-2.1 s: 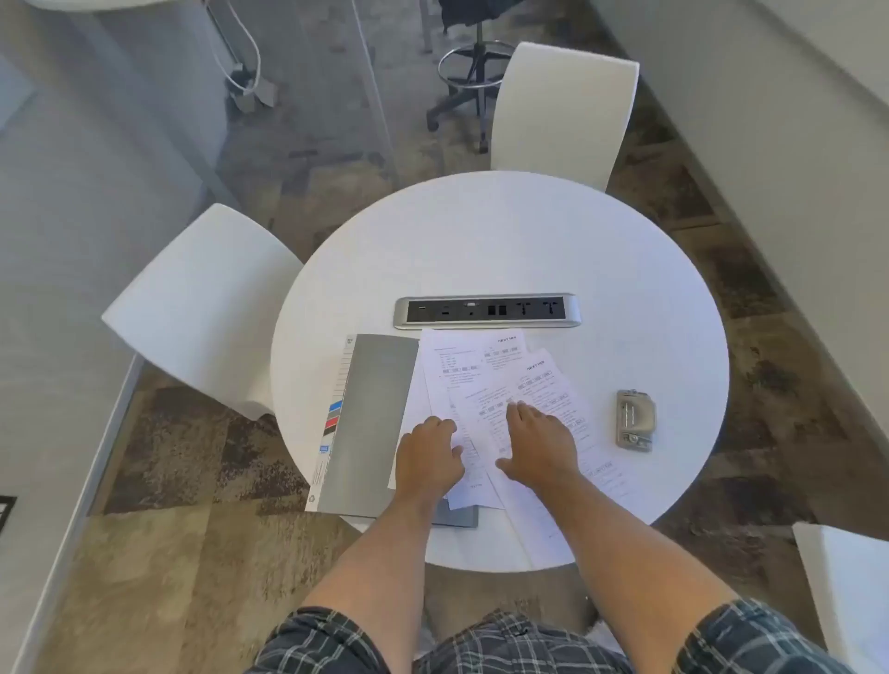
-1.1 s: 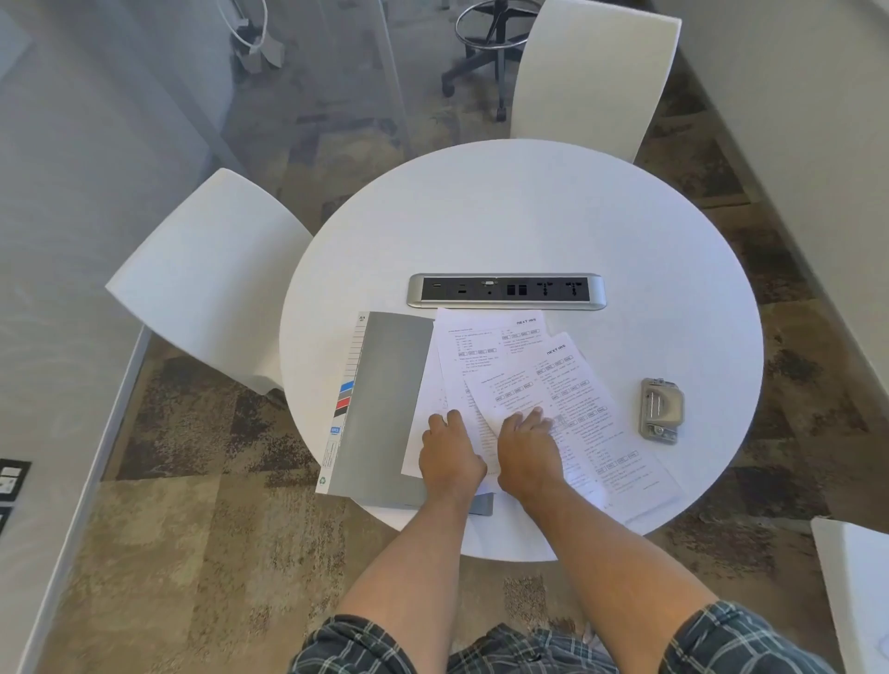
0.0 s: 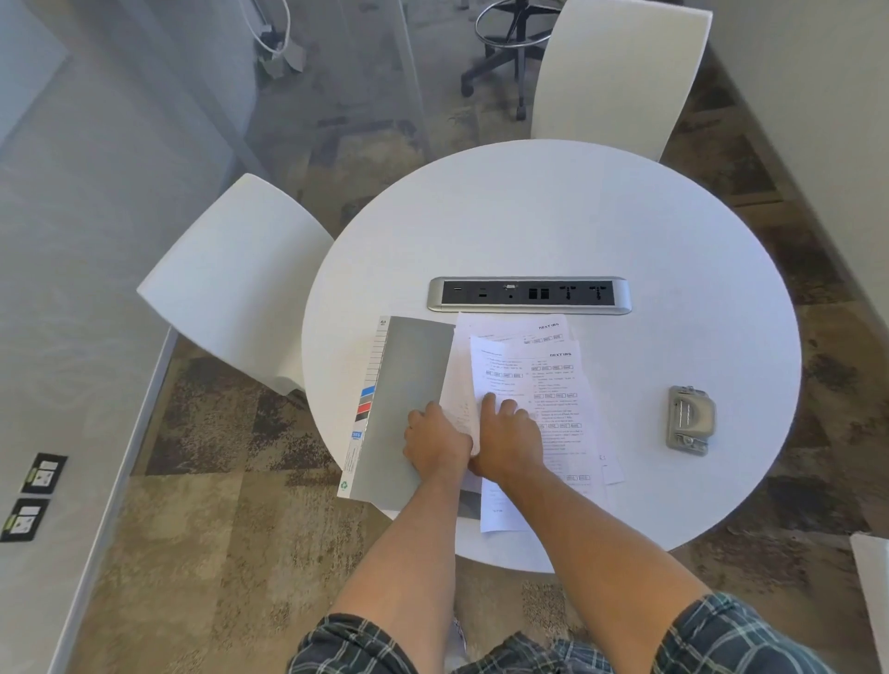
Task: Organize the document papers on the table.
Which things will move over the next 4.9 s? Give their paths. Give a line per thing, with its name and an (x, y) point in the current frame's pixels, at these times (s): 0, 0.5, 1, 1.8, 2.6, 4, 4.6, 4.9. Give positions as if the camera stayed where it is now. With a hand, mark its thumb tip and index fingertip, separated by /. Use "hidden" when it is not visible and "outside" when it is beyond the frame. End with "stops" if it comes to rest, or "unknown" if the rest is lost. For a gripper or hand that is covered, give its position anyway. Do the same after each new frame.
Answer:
left hand: (463, 433)/(437, 411) (455, 449)/(432, 427) (459, 453)/(436, 431) (463, 480)/(431, 437) (495, 463)/(456, 431) (467, 454)/(441, 433) (465, 422)/(466, 415) (471, 350)/(449, 315)
right hand: (473, 457)/(495, 398) (468, 454)/(497, 389) (487, 486)/(497, 409) (483, 502)/(492, 431) (559, 448)/(593, 440) (615, 438)/(610, 434) (609, 422)/(616, 417) (610, 424)/(613, 421)

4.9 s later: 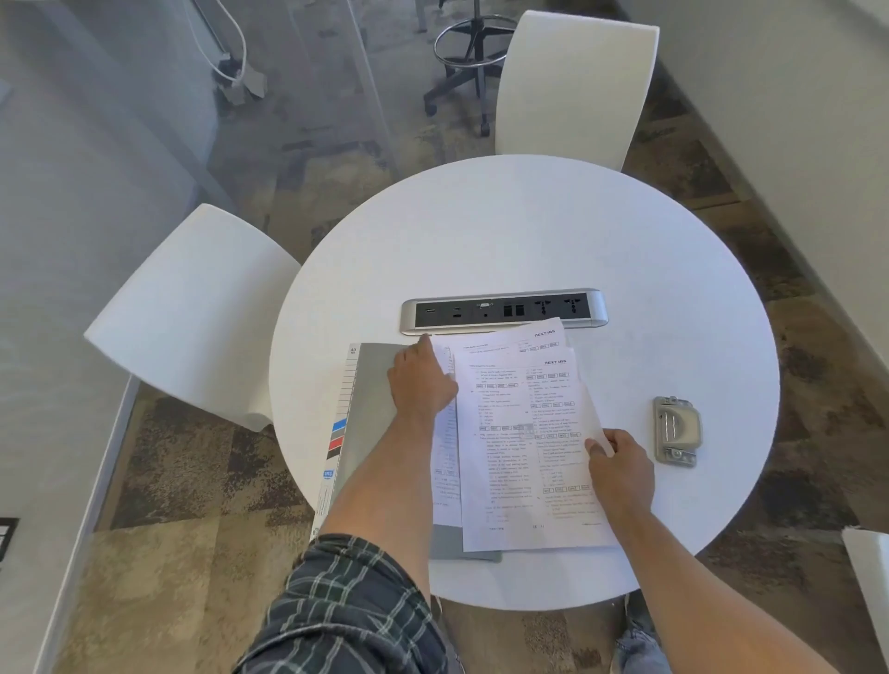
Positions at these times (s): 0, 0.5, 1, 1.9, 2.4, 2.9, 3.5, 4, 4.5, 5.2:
stack of printed white papers: (518, 435) (524, 428) (524, 422) (565, 414) (575, 385) (574, 416) (528, 394) (592, 405) (599, 451) (582, 450)
left hand: (447, 375)/(422, 341) (467, 354)/(443, 330) (481, 388)/(481, 373) (528, 435)/(515, 395) (540, 400)/(522, 365) (542, 417)/(529, 397) (518, 417)/(507, 402) (470, 388)/(432, 350) (536, 436)/(509, 361) (514, 459)/(501, 421)
right hand: (596, 443)/(599, 438) (597, 437)/(594, 435) (582, 453)/(583, 446) (589, 432)/(600, 400) (618, 407)/(626, 374) (611, 412)/(614, 401) (629, 437)/(607, 410) (666, 427)/(667, 384) (658, 444)/(648, 418) (657, 469)/(657, 426)

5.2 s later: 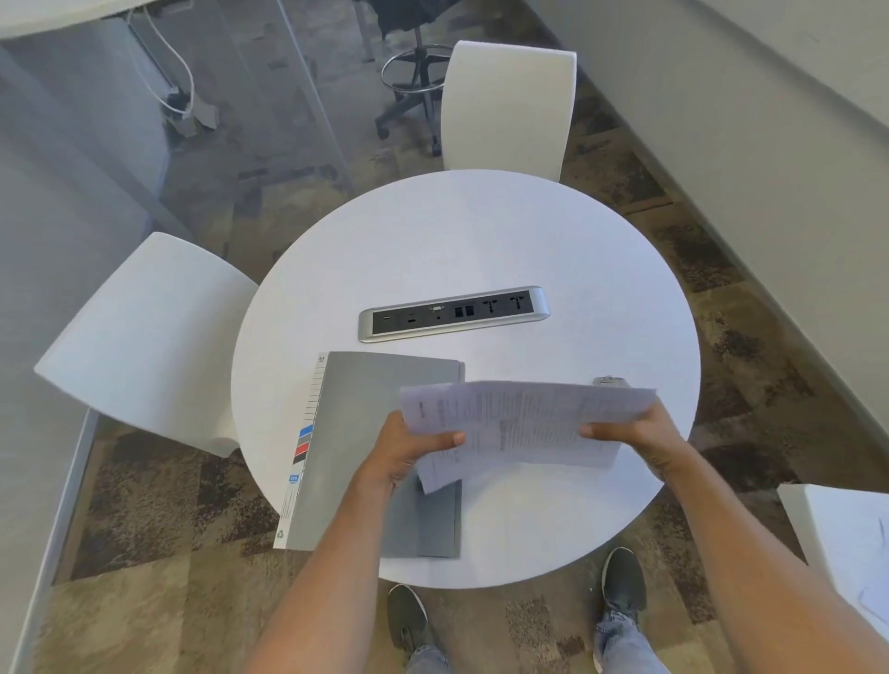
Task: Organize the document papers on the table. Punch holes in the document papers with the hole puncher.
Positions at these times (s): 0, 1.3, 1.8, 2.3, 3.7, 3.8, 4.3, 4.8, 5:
stack of printed white papers: (524, 427) (509, 445) (518, 455) (515, 451) (517, 440) (520, 439) (522, 437) (534, 436) (535, 437)
metal hole puncher: (610, 384) (610, 384) (610, 384) (610, 384) (596, 412) stops
left hand: (463, 440)/(452, 410) (485, 451)/(483, 423) (472, 452)/(464, 445) (465, 448)/(461, 449) (463, 443)/(463, 442) (463, 441)/(464, 441) (468, 440)/(469, 440) (483, 437)/(484, 440) (483, 435)/(484, 439)
right hand: (588, 435)/(588, 399) (552, 412)/(537, 414) (564, 436)/(559, 432) (628, 395)/(650, 391) (604, 408)/(602, 402) (603, 409)/(603, 402) (605, 410)/(605, 403) (606, 410)/(603, 419) (604, 410)/(605, 426)

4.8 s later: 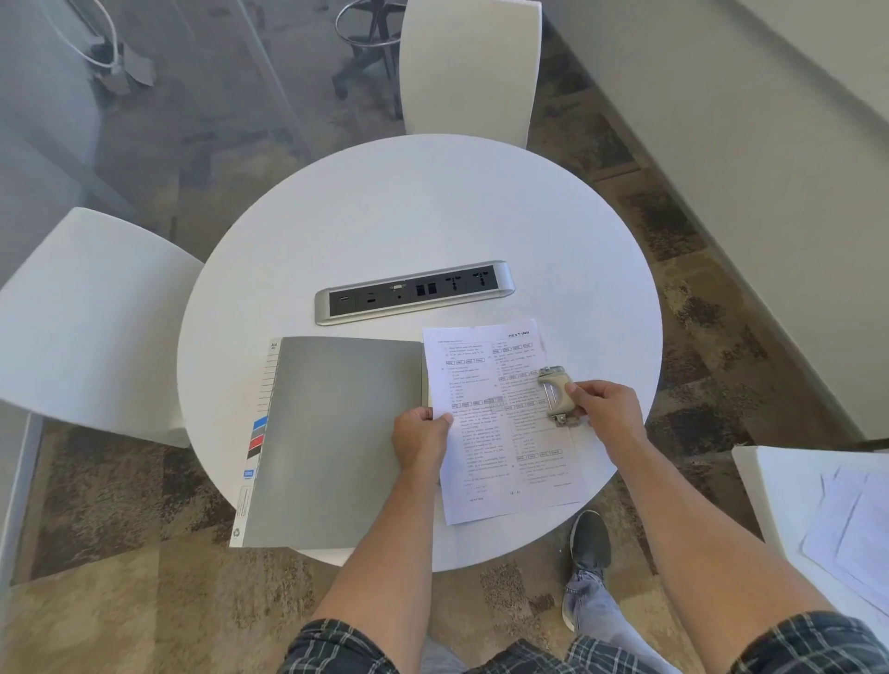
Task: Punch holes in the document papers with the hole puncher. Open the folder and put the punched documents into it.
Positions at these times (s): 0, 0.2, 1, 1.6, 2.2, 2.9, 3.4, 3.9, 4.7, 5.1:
metal hole puncher: (560, 396) (560, 398) (558, 399) (559, 398) (558, 399) (568, 393) (568, 380) (578, 385) stops
left hand: (447, 420)/(448, 423) (448, 418)/(449, 423) (444, 417)/(446, 421) (444, 414)/(446, 419) (443, 413)/(444, 419) (440, 415)/(442, 420) (430, 415)/(430, 415) (434, 415)/(433, 413) (388, 537)/(426, 459) (410, 523)/(424, 469)
right hand: (570, 388)/(567, 396) (568, 388)/(569, 404) (562, 390)/(578, 409) (560, 391)/(585, 410) (560, 399)/(592, 420) (575, 378)/(595, 401) (559, 375)/(568, 374) (529, 398)/(527, 393) (545, 407)/(542, 399) (551, 404)/(545, 396)

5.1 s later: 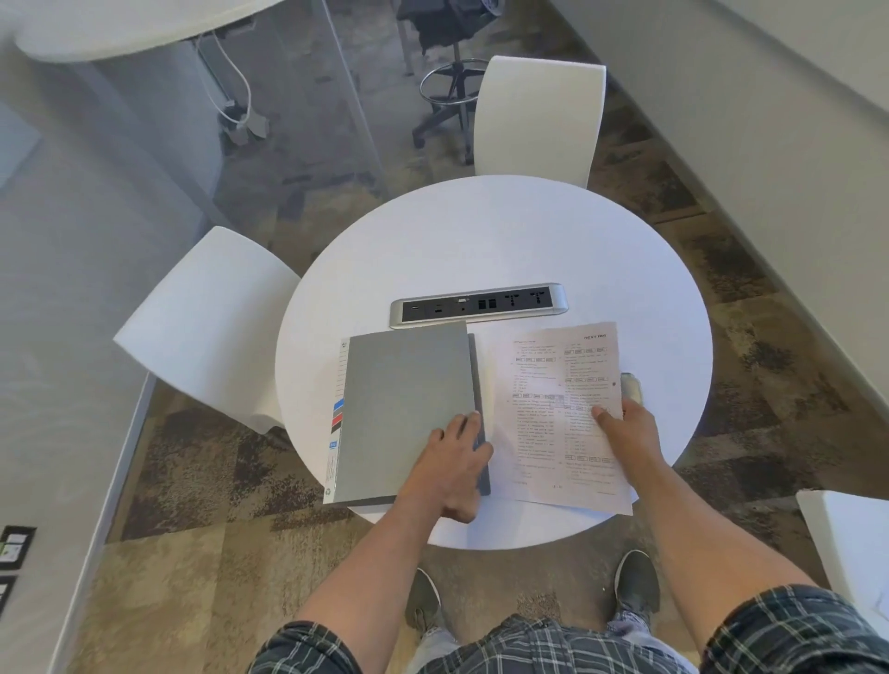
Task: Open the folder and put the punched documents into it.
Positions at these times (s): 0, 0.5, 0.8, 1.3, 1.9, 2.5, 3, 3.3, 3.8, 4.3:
stack of printed white papers: (558, 414) (557, 401) (568, 388) (532, 426) (501, 446) (493, 422) stops
gray ring binder folder: (410, 414) (424, 415) (427, 415) (427, 406) (386, 436) (387, 437) (387, 431) (383, 430) (375, 428) (367, 423)
left hand: (461, 497)/(477, 453) (469, 470)/(489, 456) (472, 461)/(490, 455) (444, 443)/(455, 443) (247, 487)/(230, 448) (290, 483)/(293, 442) (390, 450)/(404, 440) (394, 460)/(403, 451) (403, 454)/(404, 450) (393, 453)/(400, 454)
right hand: (597, 407)/(592, 400) (588, 398)/(584, 388) (600, 381)/(597, 369) (565, 408)/(565, 402) (539, 434)/(544, 423) (531, 420)/(545, 393) (446, 438)/(419, 432) (418, 451)/(414, 443) (419, 464)/(413, 456) (425, 463)/(416, 453)

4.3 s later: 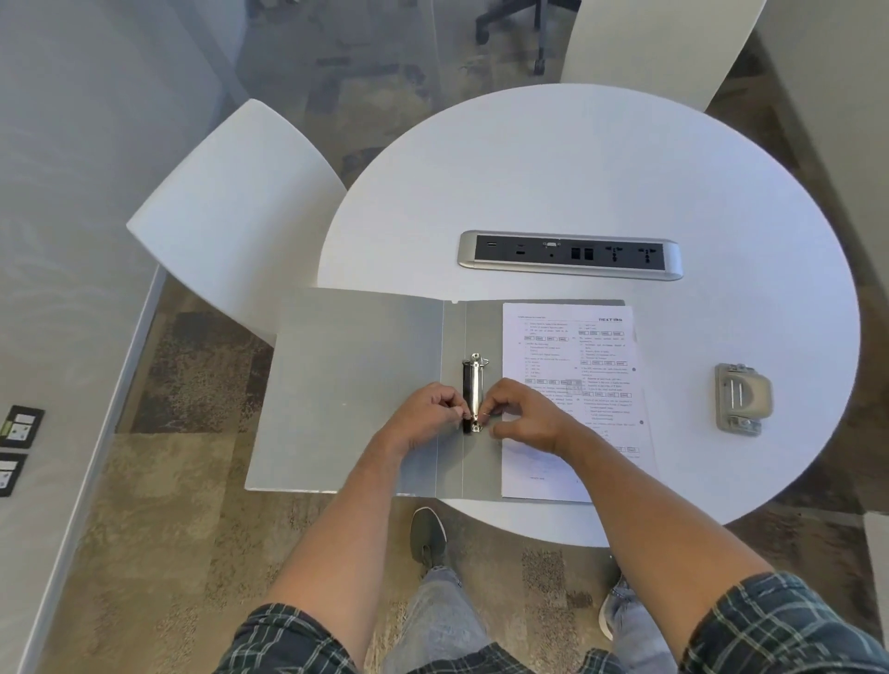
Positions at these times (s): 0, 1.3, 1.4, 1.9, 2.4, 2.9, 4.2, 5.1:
stack of printed white papers: (574, 395) (575, 400) (578, 398) (565, 351) (439, 372) (503, 403) (554, 399) (554, 397)
gray ring binder folder: (453, 389) (481, 399) stops
left hand: (456, 416)/(464, 419) (542, 391)/(523, 375) (550, 387)/(524, 369) (522, 343)/(490, 317) (402, 329)/(415, 304) (536, 362)/(518, 346) (478, 360)/(476, 369) (483, 395)/(460, 374)
right hand: (494, 435)/(486, 421) (627, 381)/(640, 380) (629, 377)/(635, 378) (617, 351)/(618, 348) (477, 350)/(487, 334) (525, 334)/(496, 346) (585, 384)/(586, 381) (587, 384)/(589, 379)

